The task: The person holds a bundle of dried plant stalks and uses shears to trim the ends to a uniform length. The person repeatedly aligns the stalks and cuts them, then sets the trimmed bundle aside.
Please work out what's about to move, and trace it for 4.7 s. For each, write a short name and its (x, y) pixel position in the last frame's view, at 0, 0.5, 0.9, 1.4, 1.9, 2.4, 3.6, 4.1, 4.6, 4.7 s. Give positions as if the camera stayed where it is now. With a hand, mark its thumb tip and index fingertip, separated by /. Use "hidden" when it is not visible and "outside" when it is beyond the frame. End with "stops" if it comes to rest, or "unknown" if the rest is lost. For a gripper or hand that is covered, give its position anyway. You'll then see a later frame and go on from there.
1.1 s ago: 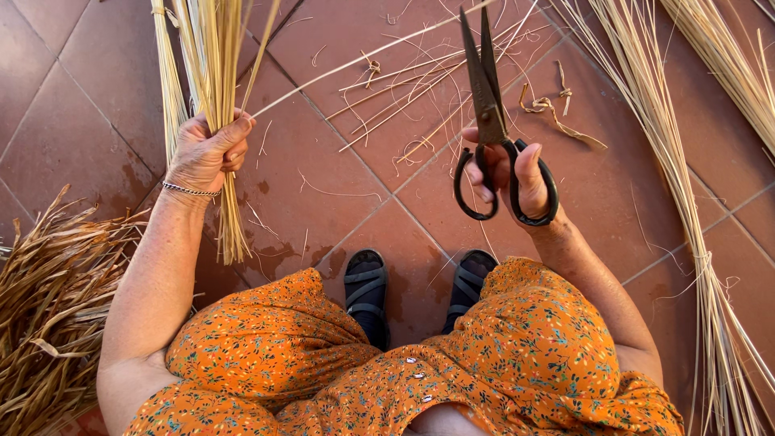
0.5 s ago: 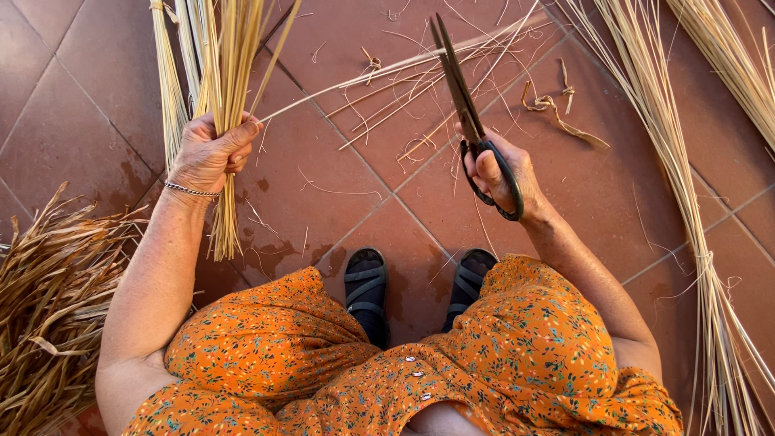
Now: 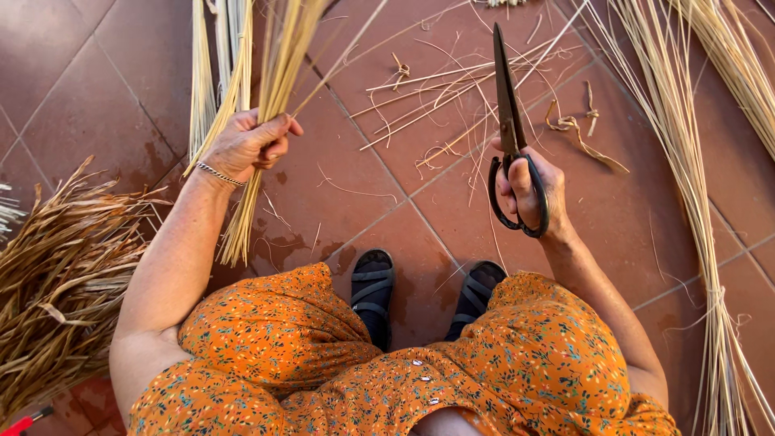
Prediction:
black metal shears: (512, 139) (514, 136) (527, 120) (507, 127) (506, 131) (501, 136) (535, 150) (426, 216) (428, 219) (427, 223)
bundle of dried yellow stalks: (272, 103) (288, 105) (309, 111) (330, 115) (323, 114) (329, 118) (279, 95) (285, 100) stops
left hand: (284, 119)/(294, 133) (298, 128)/(303, 144) (304, 148)/(308, 166) (307, 165)/(309, 182) (305, 161)/(307, 179) (308, 167)/(310, 184) (277, 113)/(288, 126) unknown
right hand: (517, 163)/(495, 145) (516, 171)/(502, 134) (513, 165)/(523, 114) (481, 176)/(518, 112) (487, 185)/(512, 121) (479, 183)/(504, 130) (505, 163)/(528, 141) (435, 244)/(438, 212) (442, 250)/(440, 221) (442, 249)/(438, 222)

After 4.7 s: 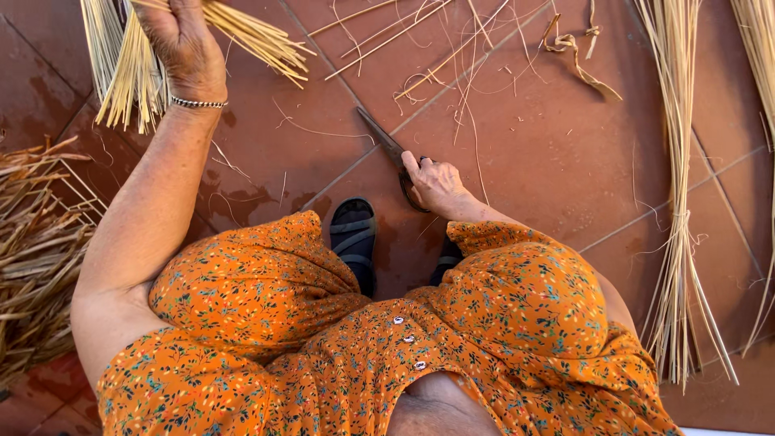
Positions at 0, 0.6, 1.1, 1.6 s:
black metal shears: (398, 156) (431, 175) stops
bundle of dried yellow stalks: (216, 15) (257, 21) (310, 16) outside
right hand: (414, 183)/(410, 155) (350, 151)/(349, 115) (358, 142)/(346, 153) (361, 101)/(357, 83)

